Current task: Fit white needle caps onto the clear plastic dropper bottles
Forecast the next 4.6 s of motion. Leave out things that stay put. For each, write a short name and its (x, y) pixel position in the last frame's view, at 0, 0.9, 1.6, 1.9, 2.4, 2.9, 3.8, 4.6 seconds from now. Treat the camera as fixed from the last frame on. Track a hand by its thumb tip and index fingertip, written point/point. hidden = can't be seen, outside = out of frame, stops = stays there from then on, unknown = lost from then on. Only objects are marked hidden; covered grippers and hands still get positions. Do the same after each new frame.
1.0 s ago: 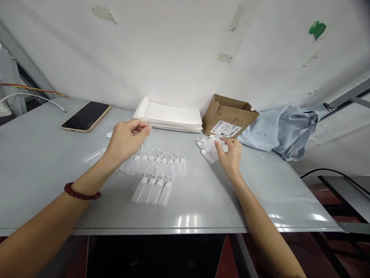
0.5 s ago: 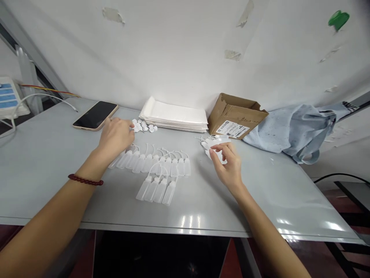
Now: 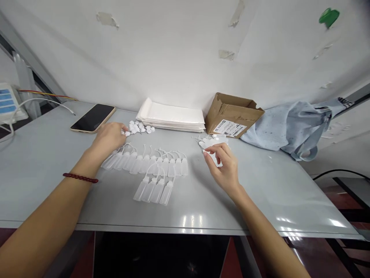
clear plastic dropper bottle: (166, 193) (166, 193) (168, 192) (183, 173) (187, 170) (188, 170) (186, 171) (189, 170)
white needle cap: hidden (130, 128) (144, 131) (166, 146) (182, 161) (182, 163) (181, 166) (183, 163)
left hand: (125, 135)/(126, 130) (130, 130)/(131, 125) (148, 135)/(148, 131) (170, 150)/(169, 145) (185, 166)/(187, 161) (186, 165)/(185, 164) (182, 170)/(186, 165) (183, 164)/(181, 169)
right hand: (208, 153)/(205, 153) (170, 197)/(170, 181) (162, 205)/(170, 182) (178, 185)/(186, 159) (182, 177)/(185, 162) stops

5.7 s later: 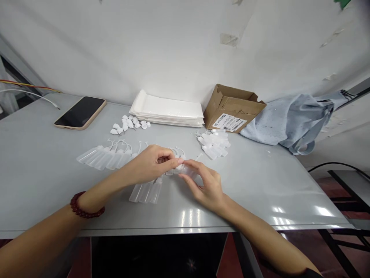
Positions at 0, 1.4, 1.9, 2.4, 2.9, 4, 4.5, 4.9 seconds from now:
clear plastic dropper bottle: (188, 169) (190, 169) (190, 169) (191, 169) (199, 155) (227, 141) (228, 144) (230, 149)
white needle cap: (180, 164) (182, 166) (183, 165) (183, 166) (193, 152) (222, 137) hidden hidden
left hand: (181, 163)/(168, 173) (185, 169)/(182, 173) (185, 165)/(184, 169) (184, 165)/(180, 173) (177, 149)/(175, 152) (124, 131)/(123, 128) (120, 135)/(124, 128) (123, 131)/(128, 120)
right hand: (183, 175)/(180, 163) (185, 174)/(182, 159) (185, 174)/(184, 158) (184, 173)/(189, 160) (196, 158)/(203, 150) (222, 138)/(226, 136) (214, 143)/(217, 137) (181, 188)/(181, 156)

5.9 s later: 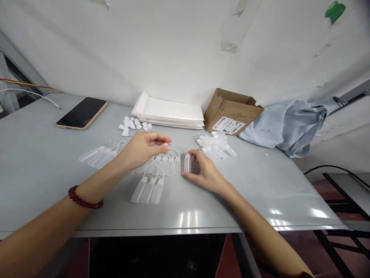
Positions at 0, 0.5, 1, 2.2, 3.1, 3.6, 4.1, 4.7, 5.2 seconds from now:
clear plastic dropper bottle: (187, 164) (195, 157) (196, 163) (192, 170) stops
white needle cap: (166, 144) (174, 154) (185, 157) (186, 165) stops
left hand: (172, 147)/(171, 143) (180, 147)/(181, 148) (184, 154)/(186, 152) (188, 167)/(192, 164) (187, 167)/(189, 164) (188, 166)/(187, 168) (188, 165)/(184, 170) (188, 166)/(184, 172) (188, 167)/(188, 167)
right hand: (184, 173)/(187, 156) (192, 167)/(194, 148) (193, 168)/(190, 156) (187, 178)/(185, 166) (187, 176)/(185, 165) (188, 175)/(185, 164) (190, 173)/(186, 164) (189, 173)/(186, 163) (187, 175)/(188, 164)

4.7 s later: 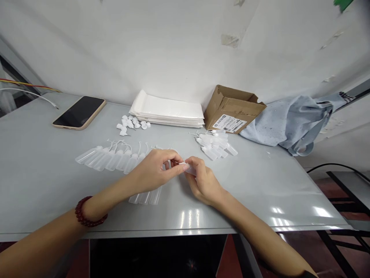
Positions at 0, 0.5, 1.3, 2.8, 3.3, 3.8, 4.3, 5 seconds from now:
clear plastic dropper bottle: (190, 169) (190, 170) (192, 172) (236, 138) (237, 139) hidden hidden hidden
white needle cap: (184, 164) (185, 165) (186, 169) (234, 132) hidden hidden hidden hidden
left hand: (188, 166)/(184, 171) (187, 166)/(187, 167) (184, 170)/(187, 174) (159, 146)/(160, 147) (136, 132)/(139, 131) (122, 132)/(124, 130) (123, 137)/(123, 135) (130, 132)/(132, 128)
right hand: (188, 173)/(185, 163) (187, 175)/(187, 163) (186, 178)/(187, 168) (229, 138)/(237, 131) (232, 137)/(242, 128) (200, 154)/(198, 151) (173, 184)/(177, 157) (174, 177)/(176, 157)

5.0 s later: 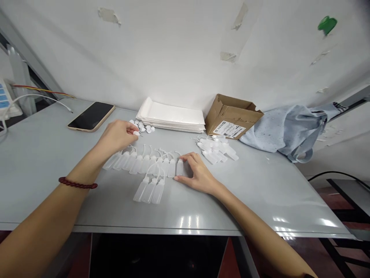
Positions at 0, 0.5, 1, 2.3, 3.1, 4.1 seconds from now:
clear plastic dropper bottle: (180, 168) (194, 160) (194, 163) (192, 171) stops
white needle cap: (136, 134) (176, 151) (184, 158) (186, 167) (186, 165) (187, 169)
left hand: (136, 135)/(137, 132) (181, 154)/(178, 150) (189, 162)/(186, 159) (188, 168)/(184, 174) (189, 167)/(186, 168) (189, 168)/(185, 174)
right hand: (175, 179)/(177, 160) (191, 170)/(192, 150) (191, 169)/(190, 155) (190, 179)/(187, 168) stops

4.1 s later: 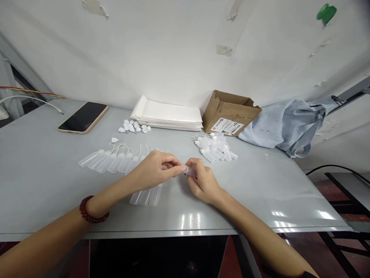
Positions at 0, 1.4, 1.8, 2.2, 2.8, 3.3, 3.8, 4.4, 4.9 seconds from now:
clear plastic dropper bottle: (190, 171) (192, 175) (191, 177) (191, 165) (230, 135) (231, 144) hidden hidden hidden
white needle cap: (185, 169) (185, 172) (186, 176) (181, 163) (227, 129) hidden hidden hidden hidden
white needle cap: (114, 140) (114, 140) (114, 140) (114, 140) (114, 140) (114, 140) (116, 133) (131, 133) (135, 133)
left hand: (187, 168)/(183, 174) (187, 174)/(184, 181) (185, 178)/(187, 186) (182, 166)/(184, 167) (123, 129)/(126, 126) (117, 137)/(118, 137) (121, 134)/(121, 133) (140, 135)/(140, 133) (142, 136)/(142, 135)
right hand: (191, 178)/(187, 168) (192, 182)/(188, 169) (198, 188)/(184, 171) (194, 172)/(193, 163) (228, 141)/(233, 141) (225, 142)/(228, 140) (178, 183)/(176, 178) (146, 221)/(156, 182) (148, 211)/(158, 184)

